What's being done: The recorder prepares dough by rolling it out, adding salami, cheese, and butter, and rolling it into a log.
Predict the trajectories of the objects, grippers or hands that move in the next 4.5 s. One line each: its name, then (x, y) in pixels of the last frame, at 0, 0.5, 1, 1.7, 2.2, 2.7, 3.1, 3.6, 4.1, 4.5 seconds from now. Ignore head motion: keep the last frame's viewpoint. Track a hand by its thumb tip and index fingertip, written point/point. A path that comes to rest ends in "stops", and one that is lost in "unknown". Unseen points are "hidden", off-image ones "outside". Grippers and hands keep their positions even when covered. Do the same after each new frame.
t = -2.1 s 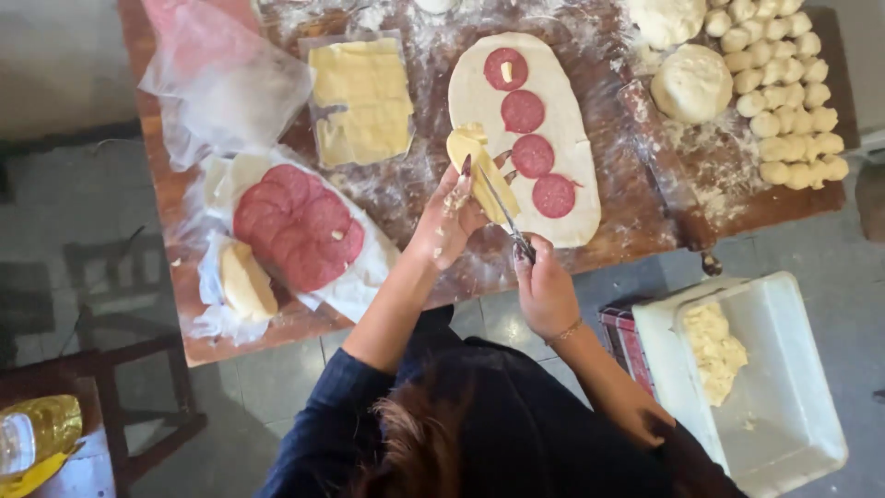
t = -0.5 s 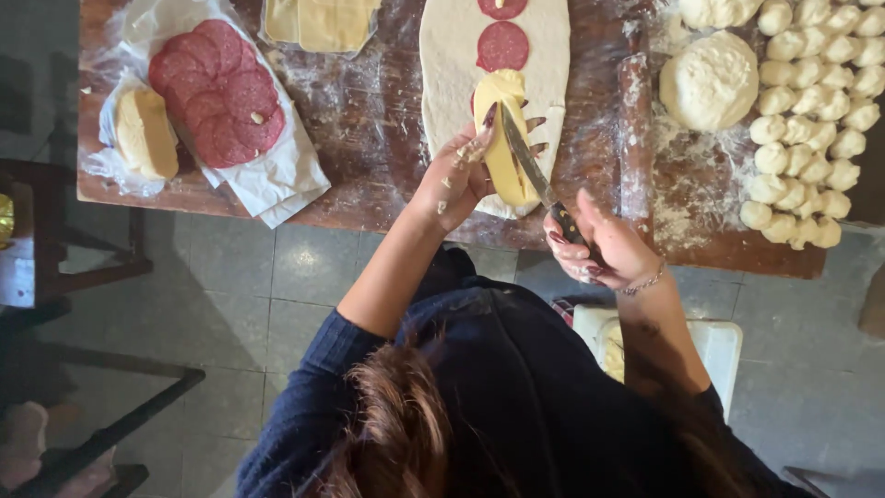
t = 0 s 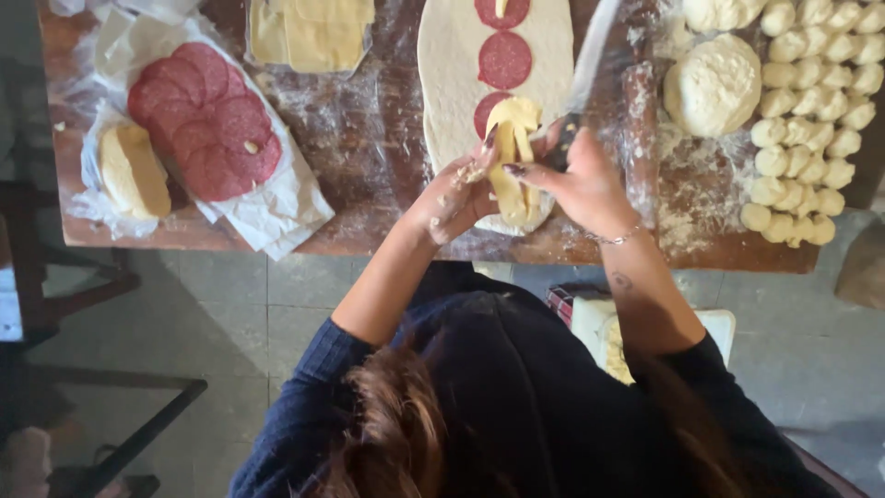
black-handled knife: (581, 86) (582, 20) (513, 22) (498, 160) (487, 172) (552, 115) (616, 117) (511, 114) (511, 109) (334, 156)
thick slice of butter: (513, 155) (381, 99) (415, 92) (479, 114) (471, 137) (494, 150) (408, 132) (298, 184) (254, 198) (223, 162)
thin butter strip: (509, 159) (544, 113) (513, 81) (509, 74) stops
thin butter strip: hidden hidden hidden hidden hidden (493, 156) (523, 169) (501, 167) (493, 169) (471, 158)
left hand: (485, 148)/(512, 144) (362, 83)/(376, 75) (397, 78)/(410, 66) (455, 118)/(470, 99) (463, 139)/(472, 127) (473, 156)/(490, 152) (389, 130)/(404, 117) (291, 184)/(285, 169) (243, 196)/(238, 191) (229, 183)/(201, 171)
right hand: (529, 168)/(549, 153) (533, 82)/(560, 71) (496, 63)/(508, 76) (499, 197)/(515, 187) (502, 215)/(511, 219) (496, 175)/(516, 170) (544, 169)/(570, 166) (498, 161)/(525, 141) (497, 158)/(521, 147) (349, 179)/(349, 169)

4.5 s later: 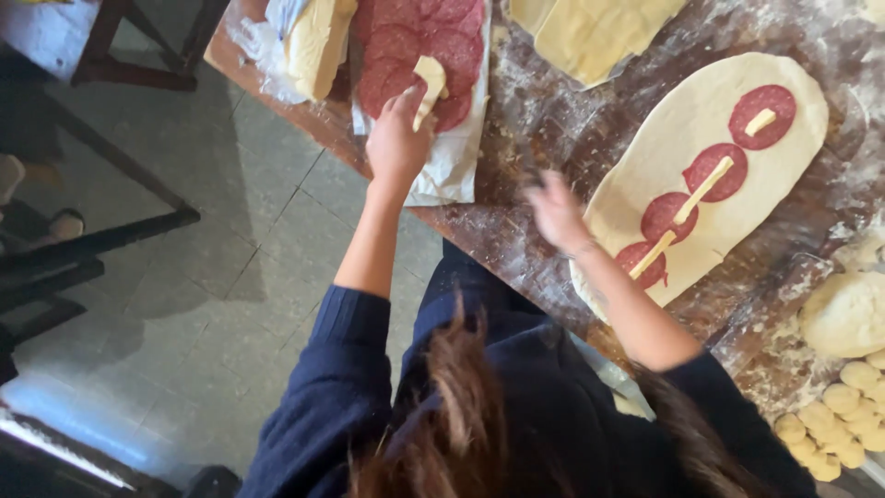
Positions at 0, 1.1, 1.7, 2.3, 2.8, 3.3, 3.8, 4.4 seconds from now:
black-handled knife: (526, 155) (489, 104) stops
thick slice of butter: (430, 89) (442, 48) stops
left hand: (432, 120)/(414, 89) outside outside outside outside outside outside outside
right hand: (529, 189)/(529, 177) outside outside outside outside outside outside outside

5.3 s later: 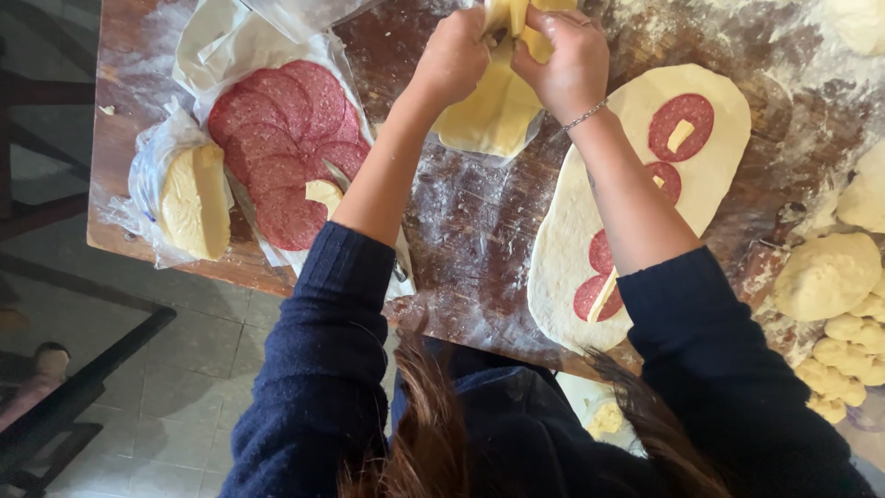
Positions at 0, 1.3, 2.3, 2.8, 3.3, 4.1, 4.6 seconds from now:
thin cheese slice: (512, 17) (507, 21) (513, 32) (501, 21) (598, 137) (772, 342) (783, 420)
thin cheese slice: hidden hidden hidden hidden hidden (626, 250) (589, 277)
left hand: (488, 42)/(488, 29) (486, 39)/(494, 18) (485, 41)/(498, 9) (478, 40)/(489, 23) (490, 38)/outside (664, 302)/(669, 285) (612, 337)/(605, 301)
right hand: (521, 44)/(522, 11) (528, 42)/(525, 12) (547, 17)/(557, 25) (536, 8)/(536, 14) unknown

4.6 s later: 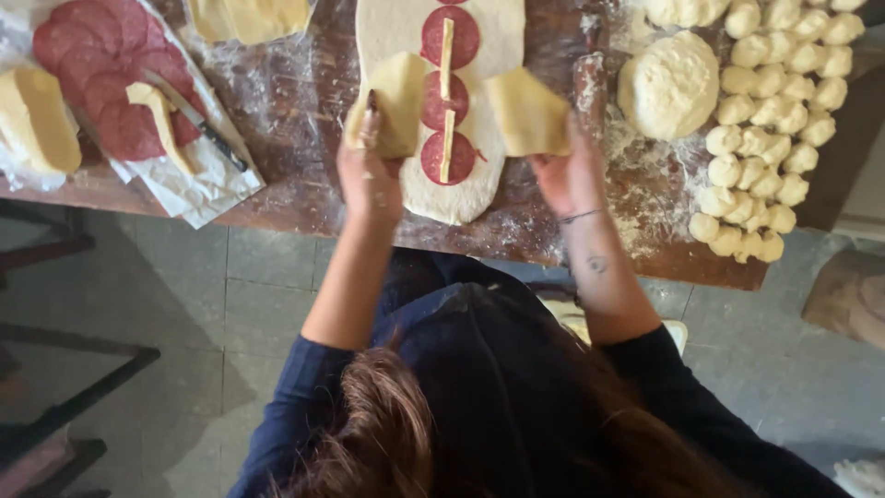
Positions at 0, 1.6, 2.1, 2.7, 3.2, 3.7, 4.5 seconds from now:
rolled-out dough: (442, 90) (460, 76) (462, 67) (473, 61) (473, 69) (470, 58) (483, 68)
thin cheese slice: (528, 113) outside outside outside hidden hidden hidden
thin cheese slice: (394, 105) (459, 140) (459, 140) hidden hidden hidden hidden
left hand: (373, 116)/(369, 93) (400, 180)/(365, 157) (399, 183)/(398, 175) (421, 164)/(400, 159) (462, 186)/(451, 174) (488, 215)/(478, 187) (486, 175)/(465, 155)
right hand: (572, 115)/(554, 106) outside outside outside outside outside outside

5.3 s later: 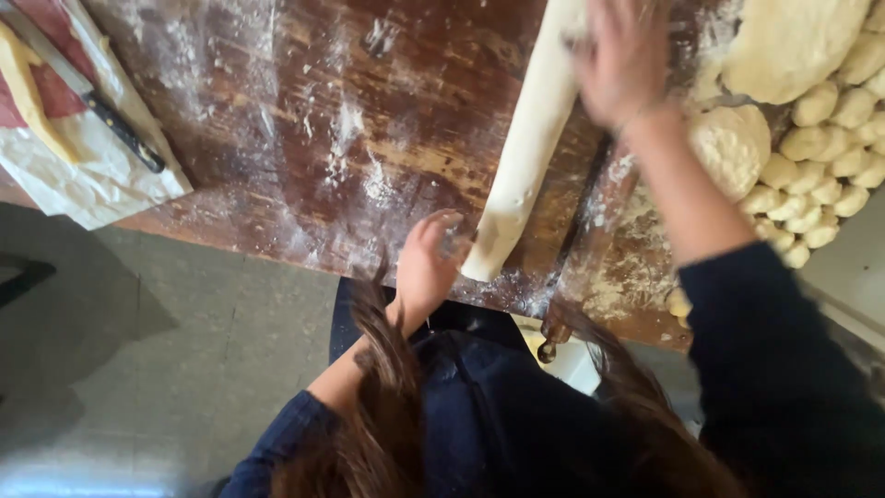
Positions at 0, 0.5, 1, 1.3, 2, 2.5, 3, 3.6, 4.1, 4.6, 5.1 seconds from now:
rolled-out dough: (517, 104) (520, 112) (529, 92) (549, 77) (562, 150) (292, 410) outside outside outside outside outside
left hand: (471, 246)/(461, 217) (479, 221)/(459, 200) (501, 228)/(505, 250) (518, 78)/(470, 85) outside (62, 415)/(69, 380) outside outside outside outside outside

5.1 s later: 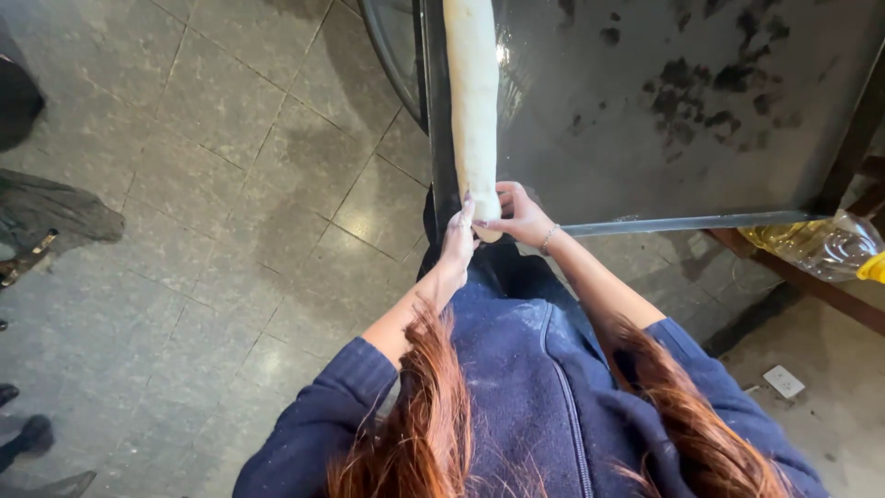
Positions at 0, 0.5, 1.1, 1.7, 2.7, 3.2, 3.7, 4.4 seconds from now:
rolled-out dough: (474, 100) (504, 90) hidden hidden hidden hidden hidden hidden
left hand: (468, 203)/(482, 207) (499, 215)/(488, 204) (658, 331)/(679, 313) outside outside outside outside outside
right hand: (483, 225)/(492, 189) (506, 225)/(515, 203) outside outside outside outside outside outside

